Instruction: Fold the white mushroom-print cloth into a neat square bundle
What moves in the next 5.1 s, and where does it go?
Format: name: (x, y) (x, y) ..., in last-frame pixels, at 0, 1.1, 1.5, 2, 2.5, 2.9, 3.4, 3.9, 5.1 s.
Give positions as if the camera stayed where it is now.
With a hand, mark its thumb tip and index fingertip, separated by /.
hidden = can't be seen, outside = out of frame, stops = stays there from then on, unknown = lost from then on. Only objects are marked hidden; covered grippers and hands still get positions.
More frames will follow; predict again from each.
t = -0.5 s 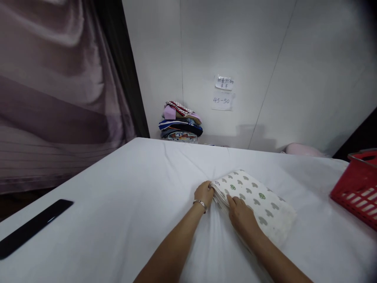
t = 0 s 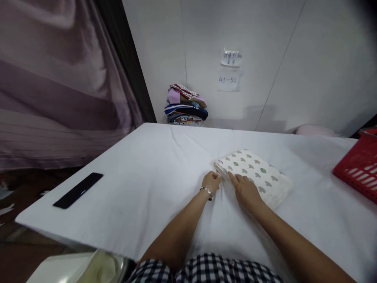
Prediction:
white mushroom-print cloth: (254, 175) (254, 176) (254, 176) (253, 178) (255, 178) (249, 180) (239, 178) (237, 176) (241, 178)
left hand: (221, 178)/(218, 177) (234, 187)/(235, 193) (232, 187)/(234, 191) (234, 182)/(234, 173) (221, 168)/(224, 165) (221, 165)/(214, 160) (214, 155)/(211, 152) (228, 175)/(227, 166) (221, 199)/(217, 198)
right hand: (240, 187)/(230, 174) (250, 196)/(238, 182) (248, 200)/(237, 186) (256, 221)/(249, 205) (257, 222)/(249, 206) (277, 186)/(274, 176) (265, 187)/(264, 179) (245, 190)/(242, 177) (228, 200)/(222, 200)

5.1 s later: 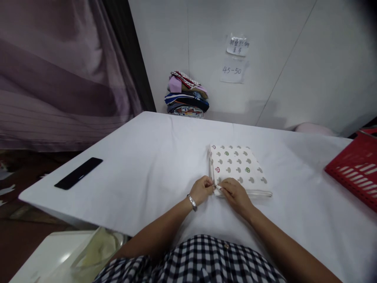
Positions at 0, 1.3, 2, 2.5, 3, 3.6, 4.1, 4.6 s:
white mushroom-print cloth: (237, 168) (237, 169) (233, 170) (226, 170) (228, 166) (229, 163) stops
left hand: (216, 187)/(212, 186) (213, 175)/(210, 182) (210, 172)/(206, 177) (202, 166)/(198, 170) (202, 162)/(200, 168) (206, 154)/(204, 160) (215, 177)/(214, 176) (215, 177)/(215, 178)
right hand: (222, 188)/(217, 188) (220, 197)/(213, 194) (256, 178)/(256, 172) (250, 171)/(255, 164) (247, 161)/(249, 155) (221, 189)/(217, 176) (230, 182)/(226, 182) (232, 181)/(227, 183)

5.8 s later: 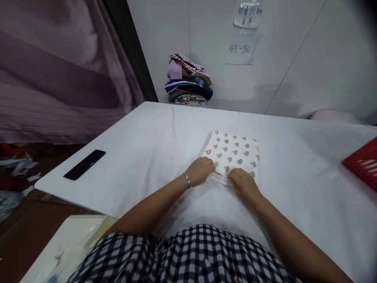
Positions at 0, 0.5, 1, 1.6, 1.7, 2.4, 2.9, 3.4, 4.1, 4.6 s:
white mushroom-print cloth: (232, 155) (231, 156) (230, 157) (230, 158) (230, 158) (229, 158) (229, 158) (231, 159) (230, 159) (239, 161)
left hand: (213, 171)/(214, 171) (213, 176)/(212, 174) (211, 174)/(210, 174) (214, 177)/(213, 178) (215, 178)/(214, 178) (215, 177)/(214, 179) (205, 175)/(206, 175) (207, 160)/(205, 162) (202, 158)/(201, 159) (226, 184)/(224, 186)
right hand: (232, 178)/(227, 179) (226, 181)/(226, 180) (225, 179)/(225, 182) (224, 180)/(221, 182) (223, 180)/(220, 182) (247, 191)/(238, 187) (236, 184)/(232, 180) (229, 183)/(223, 181) (242, 182)/(239, 174) (268, 159)/(262, 154)

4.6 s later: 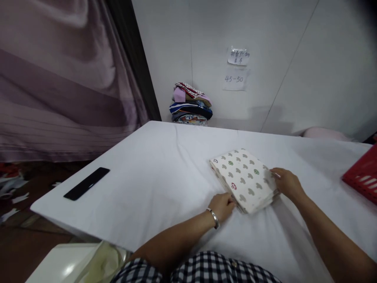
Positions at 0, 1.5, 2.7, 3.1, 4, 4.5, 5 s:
white mushroom-print cloth: (244, 178) (243, 175) (240, 175) (237, 176) (235, 171) stops
left hand: (232, 202)/(231, 205) (206, 165)/(210, 162) (203, 182)/(216, 169) (215, 188)/(223, 176) (265, 186)/(260, 186) stops
right hand: (271, 176)/(266, 171) (246, 213)/(233, 202) (240, 212)/(235, 196) (272, 208)/(265, 200) (270, 186)/(270, 192) stops

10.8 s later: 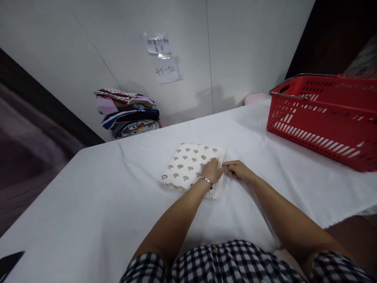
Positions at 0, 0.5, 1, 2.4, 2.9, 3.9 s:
right hand: (228, 169)/(220, 166) (228, 165)/(227, 167) (224, 167)/(228, 170) (223, 168)/(223, 170) (222, 167)/(224, 172) (225, 169)/(228, 171)

